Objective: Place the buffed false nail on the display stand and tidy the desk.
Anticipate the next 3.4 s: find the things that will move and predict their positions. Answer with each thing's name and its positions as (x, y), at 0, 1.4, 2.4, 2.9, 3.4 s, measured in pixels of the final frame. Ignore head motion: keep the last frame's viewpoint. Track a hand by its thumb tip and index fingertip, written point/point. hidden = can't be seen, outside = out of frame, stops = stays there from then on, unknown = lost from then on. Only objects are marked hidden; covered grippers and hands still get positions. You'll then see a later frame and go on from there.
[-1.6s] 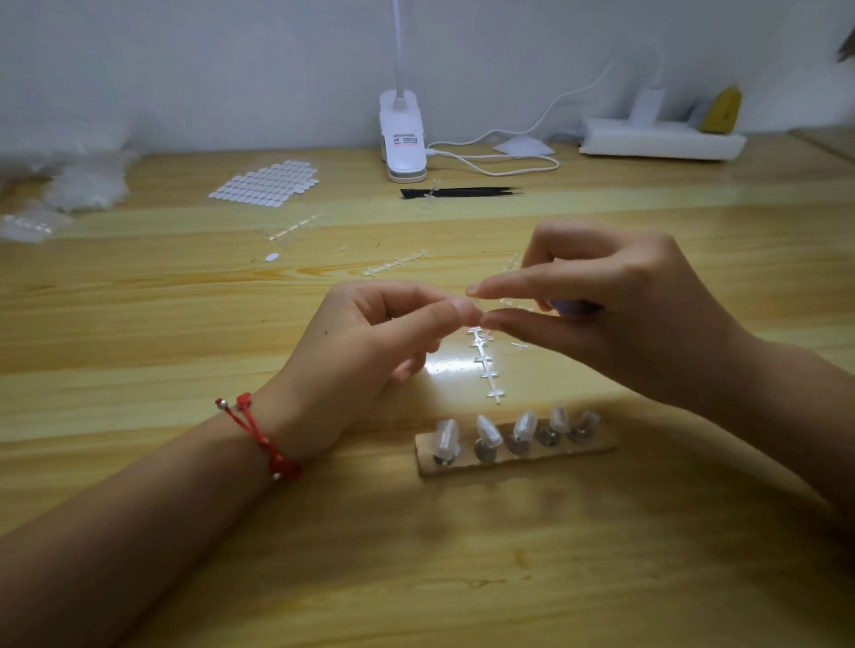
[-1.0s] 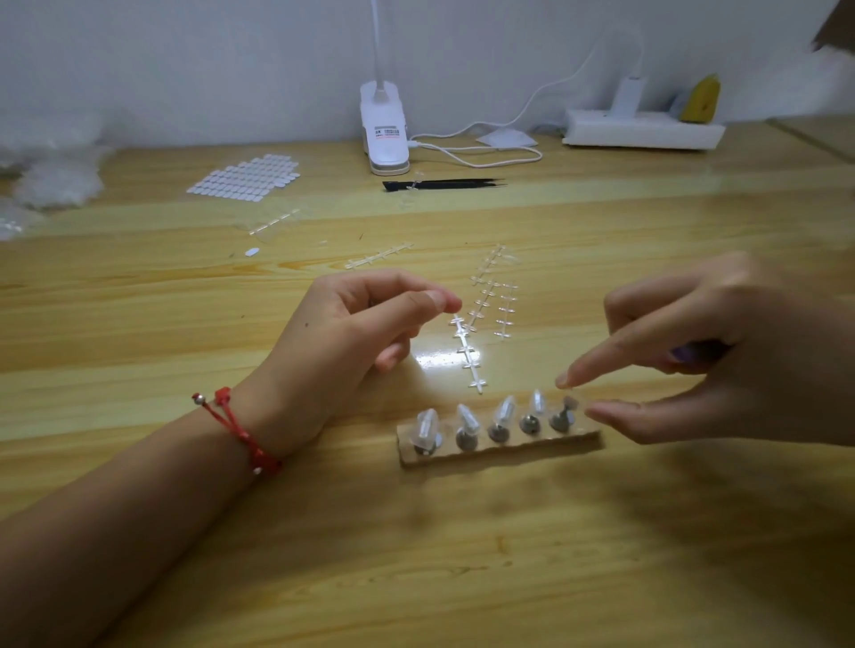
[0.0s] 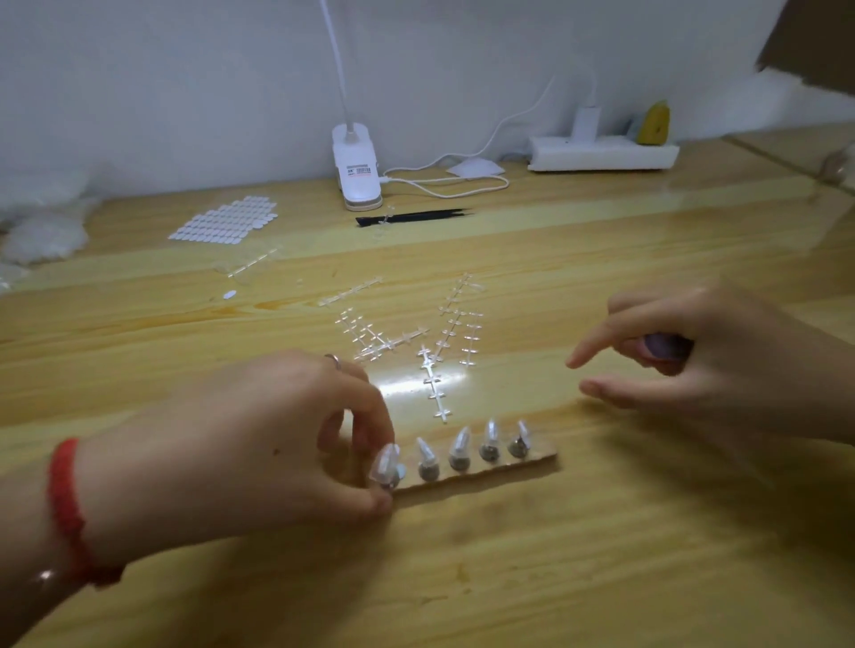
purple and pink nail buffer: (665, 345) hidden hidden (490, 279) hidden
rectangular nail display stand: (462, 464) (834, 182) hidden hidden hidden
left hand: (398, 529)/(406, 445) (825, 194)/(790, 203) unknown
right hand: (592, 399)/(565, 383) (728, 247)/(750, 266) unknown

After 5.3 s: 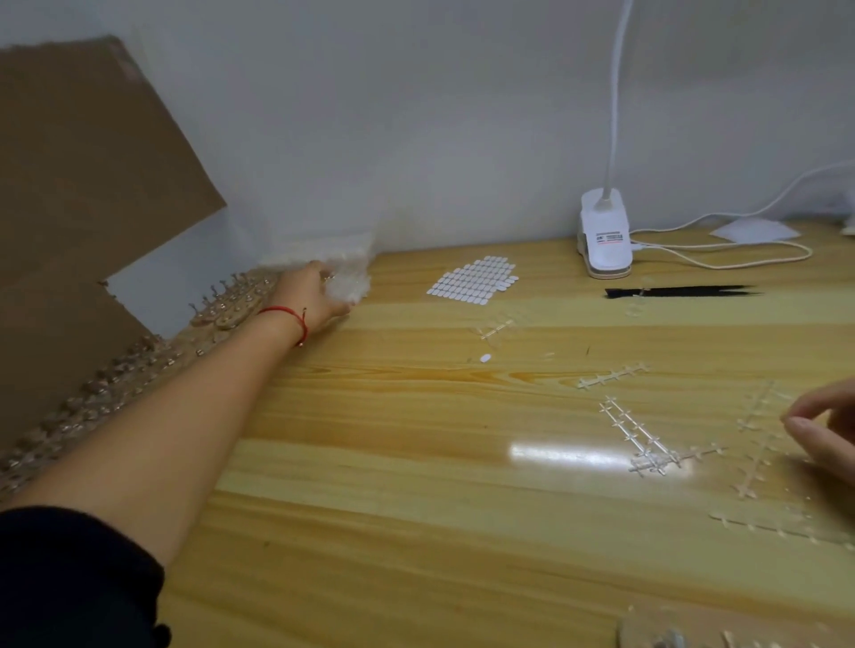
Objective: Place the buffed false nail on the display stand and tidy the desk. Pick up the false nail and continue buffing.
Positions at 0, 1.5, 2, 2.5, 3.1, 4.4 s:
purple and pink nail buffer: hidden outside outside outside outside (796, 446)
clear plastic strip of false nails: hidden (771, 441) (792, 441) (772, 408) (777, 422) (682, 520)
translucent false nail: hidden hidden hidden (741, 457) (749, 467) (717, 418)

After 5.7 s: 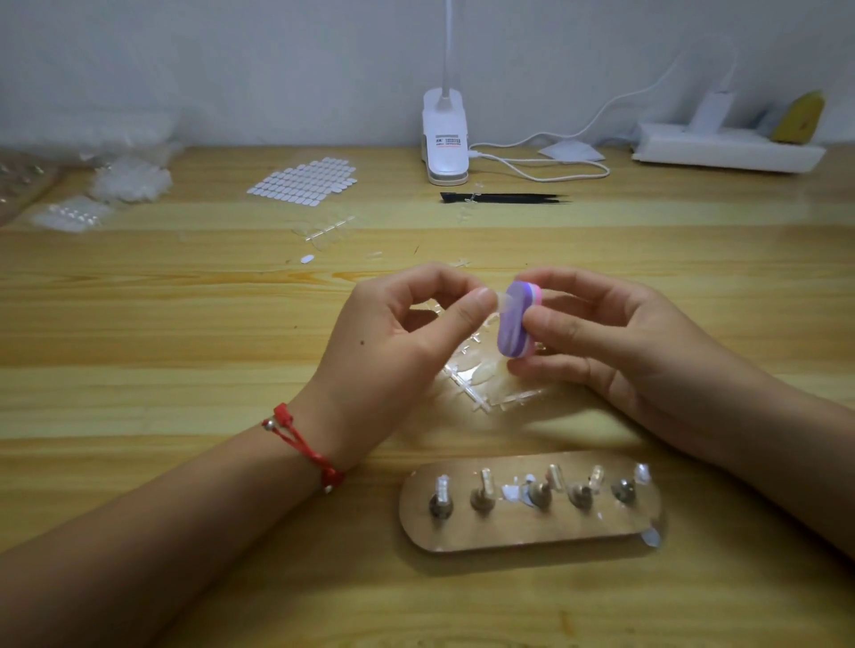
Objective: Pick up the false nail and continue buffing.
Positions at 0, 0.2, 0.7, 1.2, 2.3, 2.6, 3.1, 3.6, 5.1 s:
translucent false nail: (504, 302) (510, 310) (507, 304) (506, 321) (509, 309) (509, 309) (505, 306) stops
left hand: (498, 297)/(497, 314) (503, 303)/(503, 324) (505, 299)/(500, 320) (503, 316)/(499, 341) (505, 304)/(505, 326) (504, 304)/(503, 326) (496, 298)/(499, 318) (500, 305)/(491, 332) (494, 304)/(482, 332)
right hand: (541, 323)/(514, 289) (544, 317)/(516, 288) (543, 320)/(518, 290) (543, 318)/(516, 291) (537, 320)/(523, 295) (547, 315)/(528, 290) (544, 310)/(531, 282) (547, 318)/(523, 283) (546, 313)/(516, 279)

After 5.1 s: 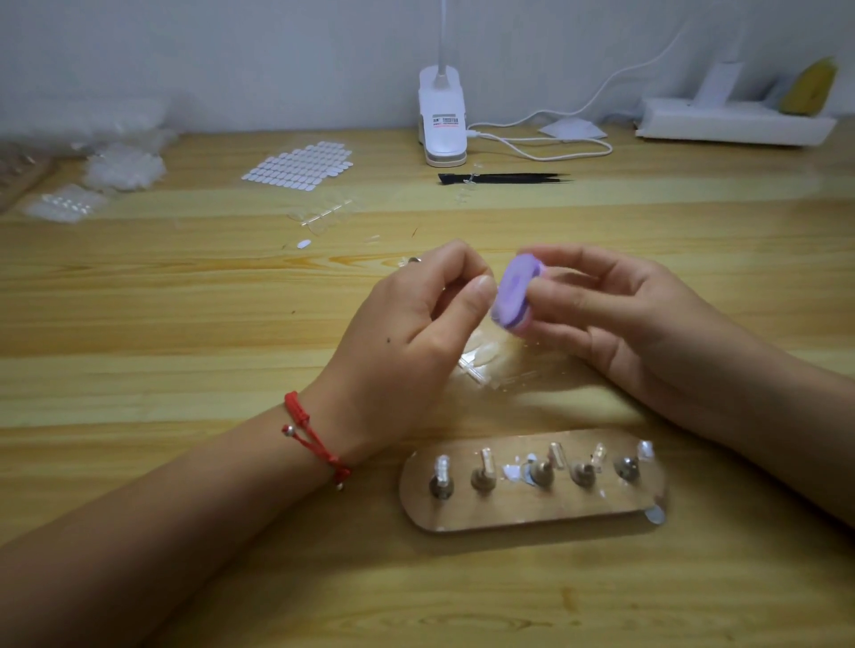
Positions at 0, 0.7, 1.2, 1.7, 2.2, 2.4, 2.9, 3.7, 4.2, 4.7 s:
purple and pink nail buffer: (516, 291) (504, 315) (510, 307) (506, 317) (505, 318) (515, 294) (523, 284) (517, 294) (521, 288) (512, 291)
translucent false nail: (497, 286) (492, 284) (492, 284) (488, 281) (489, 281) (497, 287) (507, 296) (501, 289) (496, 267) (495, 273)
left hand: (493, 283)/(481, 312) (489, 277)/(478, 307) (486, 276)/(474, 305) (486, 272)/(479, 301) (487, 272)/(477, 301) (493, 279)/(482, 308) (499, 289)/(483, 321) (497, 285)/(482, 317) (485, 253)/(491, 278) (497, 255)/(495, 287)
right hand: (546, 290)/(515, 257) (538, 306)/(508, 271) (537, 301)/(512, 270) (534, 312)/(506, 281) (536, 316)/(508, 280) (540, 301)/(512, 268) (547, 290)/(510, 261) (546, 304)/(510, 270) (551, 288)/(530, 259) (546, 293)/(508, 250)

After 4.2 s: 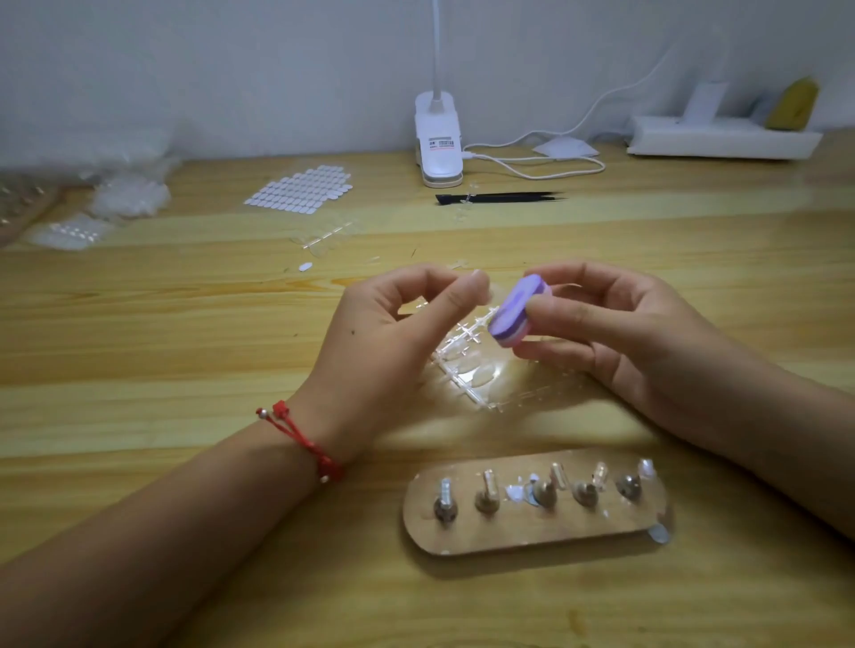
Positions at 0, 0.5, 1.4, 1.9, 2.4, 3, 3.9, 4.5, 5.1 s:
purple and pink nail buffer: (518, 310) (510, 313) (534, 277) (512, 310) (541, 270) (531, 283) (511, 322) (517, 326) (522, 332)
translucent false nail: (493, 289) (493, 296) (486, 292) (488, 296) (481, 289) (492, 297) (493, 306) (502, 313) (506, 310)
left hand: (482, 276)/(489, 299) (493, 278)/(493, 309) (483, 279)/(484, 309) (484, 279)/(479, 311) (476, 273)/(471, 306) (488, 283)/(487, 315) (487, 296)/(486, 324) (500, 315)/(494, 343) (499, 303)/(486, 328)
right hand: (547, 310)/(527, 281) (543, 314)/(504, 272) (559, 287)/(534, 259) (543, 316)/(511, 285) (563, 278)/(537, 254) (563, 284)/(535, 259) (529, 323)/(502, 289) (528, 325)/(495, 280) (534, 330)/(497, 293)

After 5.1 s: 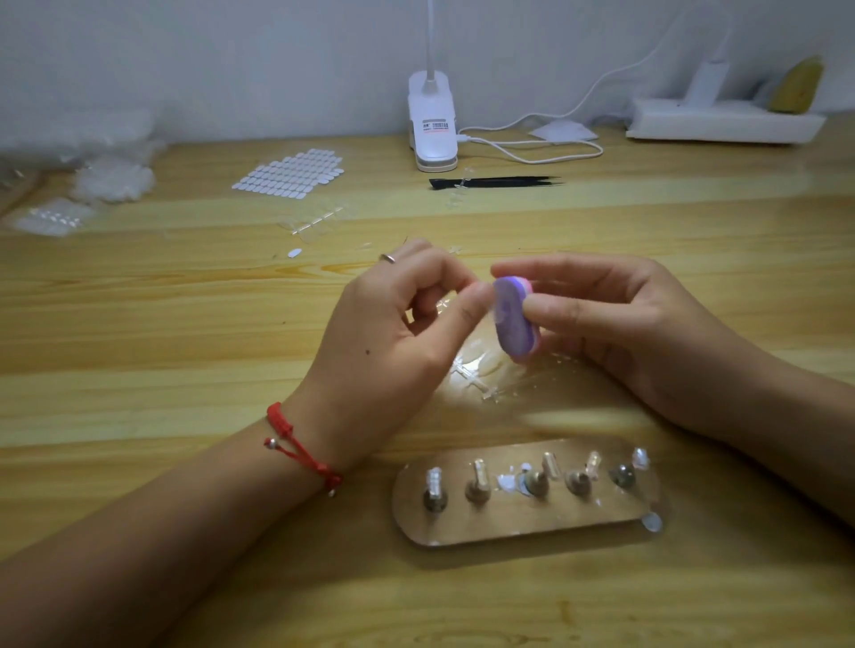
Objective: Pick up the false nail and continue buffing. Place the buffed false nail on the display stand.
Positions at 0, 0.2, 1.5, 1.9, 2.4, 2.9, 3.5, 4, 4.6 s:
purple and pink nail buffer: (514, 318) (519, 303) (584, 298) (602, 283) (599, 303) (611, 293) stops
translucent false nail: (498, 295) (506, 296) (501, 268) (526, 301) (522, 315) (433, 467) (434, 479) stops
left hand: (491, 288)/(478, 314) (495, 290)/(482, 318) (486, 262)/(492, 270) (540, 322)/(525, 328) (532, 330)/(512, 283) (457, 536)/(447, 457) (467, 538)/(456, 462) (451, 558)/(450, 415) (478, 403)/(444, 283)
right hand: (527, 315)/(489, 277) (525, 305)/(497, 268) (548, 268)/(527, 289) (539, 286)/(522, 314) (529, 305)/(515, 343) (555, 272)/(507, 305) (547, 277)/(516, 309) stops

